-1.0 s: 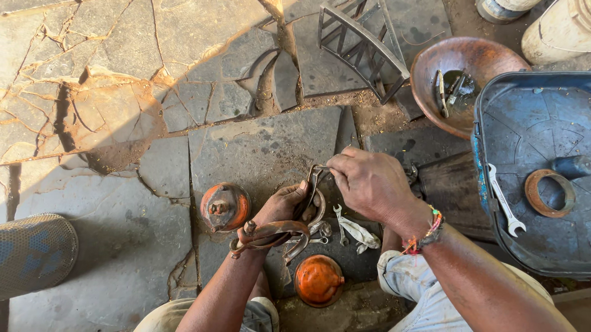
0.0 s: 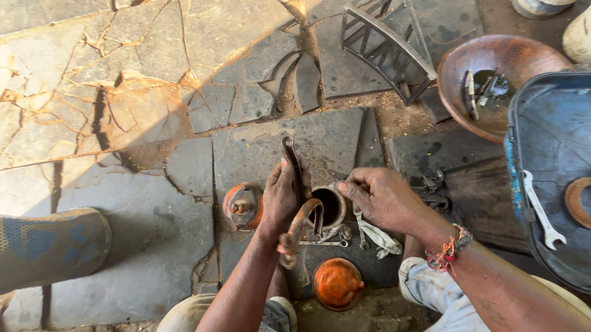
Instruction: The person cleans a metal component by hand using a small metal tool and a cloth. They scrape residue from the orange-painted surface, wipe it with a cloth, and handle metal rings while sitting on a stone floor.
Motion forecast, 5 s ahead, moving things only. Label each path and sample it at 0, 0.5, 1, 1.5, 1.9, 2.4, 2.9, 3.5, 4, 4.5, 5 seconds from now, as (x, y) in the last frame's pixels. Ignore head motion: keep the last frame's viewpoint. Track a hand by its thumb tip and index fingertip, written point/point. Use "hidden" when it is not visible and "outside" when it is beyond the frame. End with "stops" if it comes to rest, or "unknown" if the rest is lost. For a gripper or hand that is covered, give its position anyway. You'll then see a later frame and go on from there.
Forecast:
orange hinged metal clamp ring: (299, 205) (325, 191) (343, 173) (305, 177) (306, 179) (306, 176) (304, 178) (306, 183) (307, 182) (308, 186) (299, 175)
small flat metal scraper blade: (337, 179) (360, 153) (386, 124) (350, 158) (327, 181) (324, 178) (323, 167) hidden hidden hidden (312, 235)
left hand: (285, 159)/(303, 172) (261, 169)/(278, 161) (313, 185)/(340, 184) (299, 174)/(316, 161) (299, 174)/(314, 163) (300, 171)/(317, 156) (302, 168)/(319, 153) (305, 173)/(323, 160) (307, 181)/(328, 168) (307, 182)/(326, 169) (293, 173)/(311, 157)
right hand: (341, 190)/(348, 193) (342, 178)/(345, 175) (369, 142)/(371, 137) (371, 152)/(366, 144) (339, 186)/(332, 177) (333, 184)/(322, 166) (337, 180)/(328, 169) (326, 224)/(309, 214) (321, 229)/(311, 221) (320, 240)/(313, 234) (329, 237)/(324, 231)

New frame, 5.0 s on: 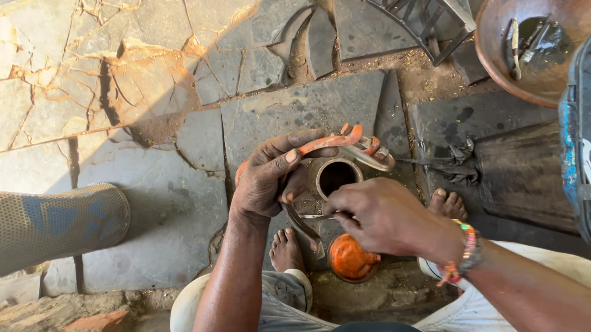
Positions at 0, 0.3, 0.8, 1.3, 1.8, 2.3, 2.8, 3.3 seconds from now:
orange hinged metal clamp ring: (303, 155) (291, 144) (305, 157) (304, 149) (300, 143) (257, 142) (254, 141) (233, 134)
small flat metal scraper blade: (319, 218) (330, 204) (319, 205) (322, 205) (313, 200) (344, 181) (334, 197) (312, 187)
left hand: (294, 153)/(317, 133) (280, 152)/(295, 122) (300, 176)/(307, 142) (295, 166)/(302, 135) (287, 162)/(291, 131) (240, 166)/(250, 132) (240, 172)/(247, 130) (211, 151)/(233, 102)
right hand: (339, 221)/(333, 213) (343, 214)/(340, 204) (332, 208)/(335, 205) (333, 208)/(343, 206) (329, 204)/(338, 201) (353, 186)/(353, 179) (336, 200)/(339, 194) (325, 193)/(326, 191)

